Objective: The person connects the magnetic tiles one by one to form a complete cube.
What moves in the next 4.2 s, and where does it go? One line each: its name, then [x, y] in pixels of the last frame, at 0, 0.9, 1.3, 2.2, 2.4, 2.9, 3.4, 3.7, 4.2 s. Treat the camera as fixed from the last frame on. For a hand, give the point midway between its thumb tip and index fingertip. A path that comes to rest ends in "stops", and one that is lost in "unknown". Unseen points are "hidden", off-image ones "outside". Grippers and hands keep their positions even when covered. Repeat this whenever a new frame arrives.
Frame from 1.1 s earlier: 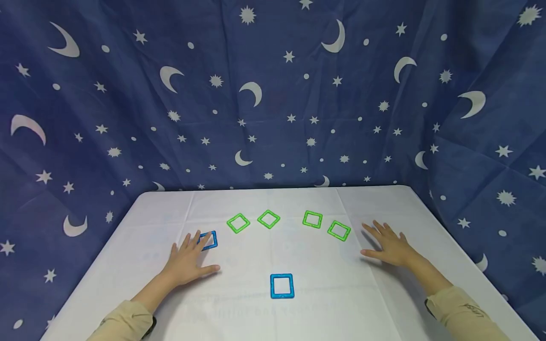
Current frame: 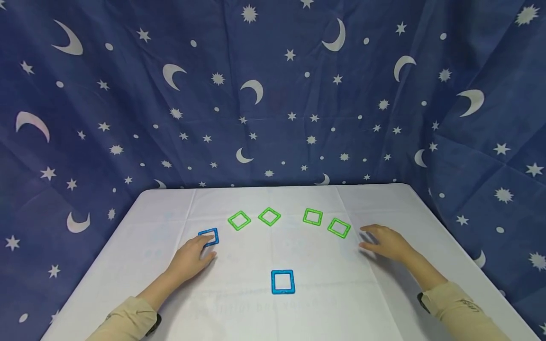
left hand: [213, 245] [230, 246] [241, 254] [259, 275] [262, 278] [268, 279] [273, 281] stops
right hand: [360, 237] [346, 228] [344, 227] [337, 225] [337, 224] [336, 226] stops

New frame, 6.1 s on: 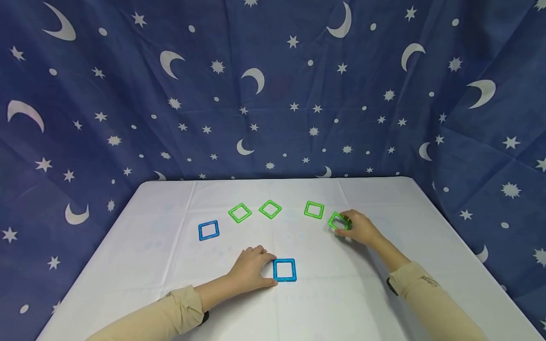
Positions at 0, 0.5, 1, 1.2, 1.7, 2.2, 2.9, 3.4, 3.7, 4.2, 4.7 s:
green square magnetic tile: [340, 223] [338, 223] [333, 226] [331, 227] [321, 234] [312, 239] [304, 252] [299, 257] stops
right hand: [337, 223] [335, 224] [331, 227] [329, 229] [319, 235] [310, 241] [302, 255] [297, 259] stops

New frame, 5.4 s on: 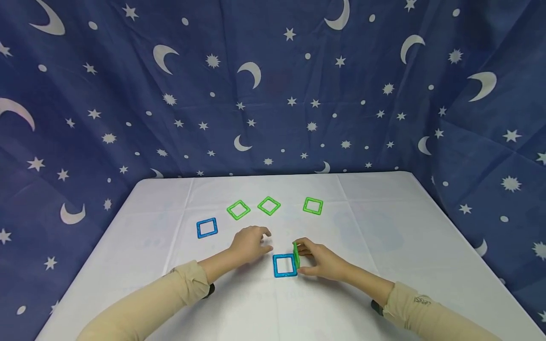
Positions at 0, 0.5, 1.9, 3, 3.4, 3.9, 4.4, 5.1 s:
green square magnetic tile: [269, 206] [269, 206] [270, 205] [273, 206] [276, 211] [273, 212] [273, 216] [277, 229]
left hand: [271, 242] [269, 222] [271, 204] [272, 210] [274, 215] [275, 212] [275, 217] [277, 231]

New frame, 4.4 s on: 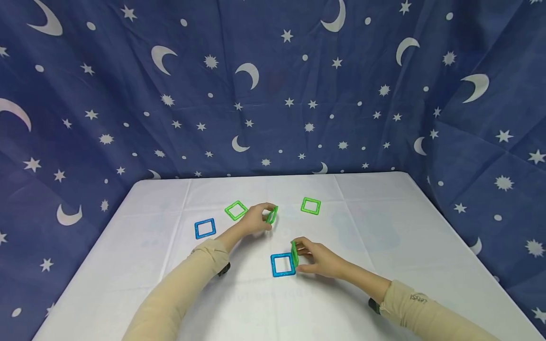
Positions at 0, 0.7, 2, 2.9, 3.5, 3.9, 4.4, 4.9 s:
green square magnetic tile: [271, 216] [275, 229] [281, 246] [279, 245] [278, 245] [278, 244] [277, 246] [277, 250]
left hand: [273, 217] [275, 231] [280, 249] [273, 253] [275, 251] [275, 251] [277, 253] [279, 253]
right hand: [292, 257] [292, 256] [291, 253] [288, 252] [288, 251] [289, 251] [290, 246] [288, 243]

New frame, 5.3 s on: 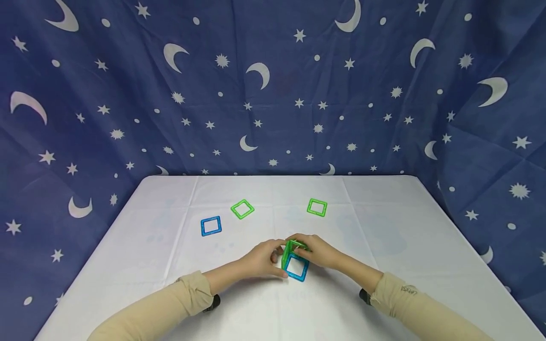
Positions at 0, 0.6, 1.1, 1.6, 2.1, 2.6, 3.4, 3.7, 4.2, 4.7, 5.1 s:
blue square magnetic tile: [296, 267] [297, 268] [296, 269] [295, 269] [292, 267] [287, 261] stops
green square magnetic tile: [299, 250] [300, 251] [291, 252] [288, 252] [285, 252] [279, 247] [278, 243] stops
green square magnetic tile: [286, 256] [287, 257] [285, 266] [285, 267] [284, 268] [281, 263] [277, 259] stops
left hand: [288, 259] [288, 260] [280, 259] [282, 260] [279, 260] [275, 256] [273, 253] stops
right hand: [288, 246] [302, 258] [297, 253] [294, 252] [295, 249] [305, 238] [314, 212] [316, 208] stops

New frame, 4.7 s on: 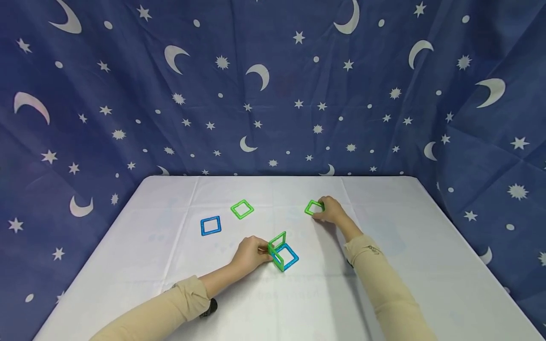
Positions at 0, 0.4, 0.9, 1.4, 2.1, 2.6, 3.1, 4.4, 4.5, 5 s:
green square magnetic tile: [314, 207] [315, 205] [315, 200] [315, 202] [312, 211] [309, 219] [305, 229] [292, 242] stops
left hand: [272, 255] [271, 252] [271, 249] [271, 247] [269, 245] stops
right hand: [315, 210] [315, 207] [315, 200] [314, 204] [311, 212] [307, 222] [304, 231] [289, 242] stops

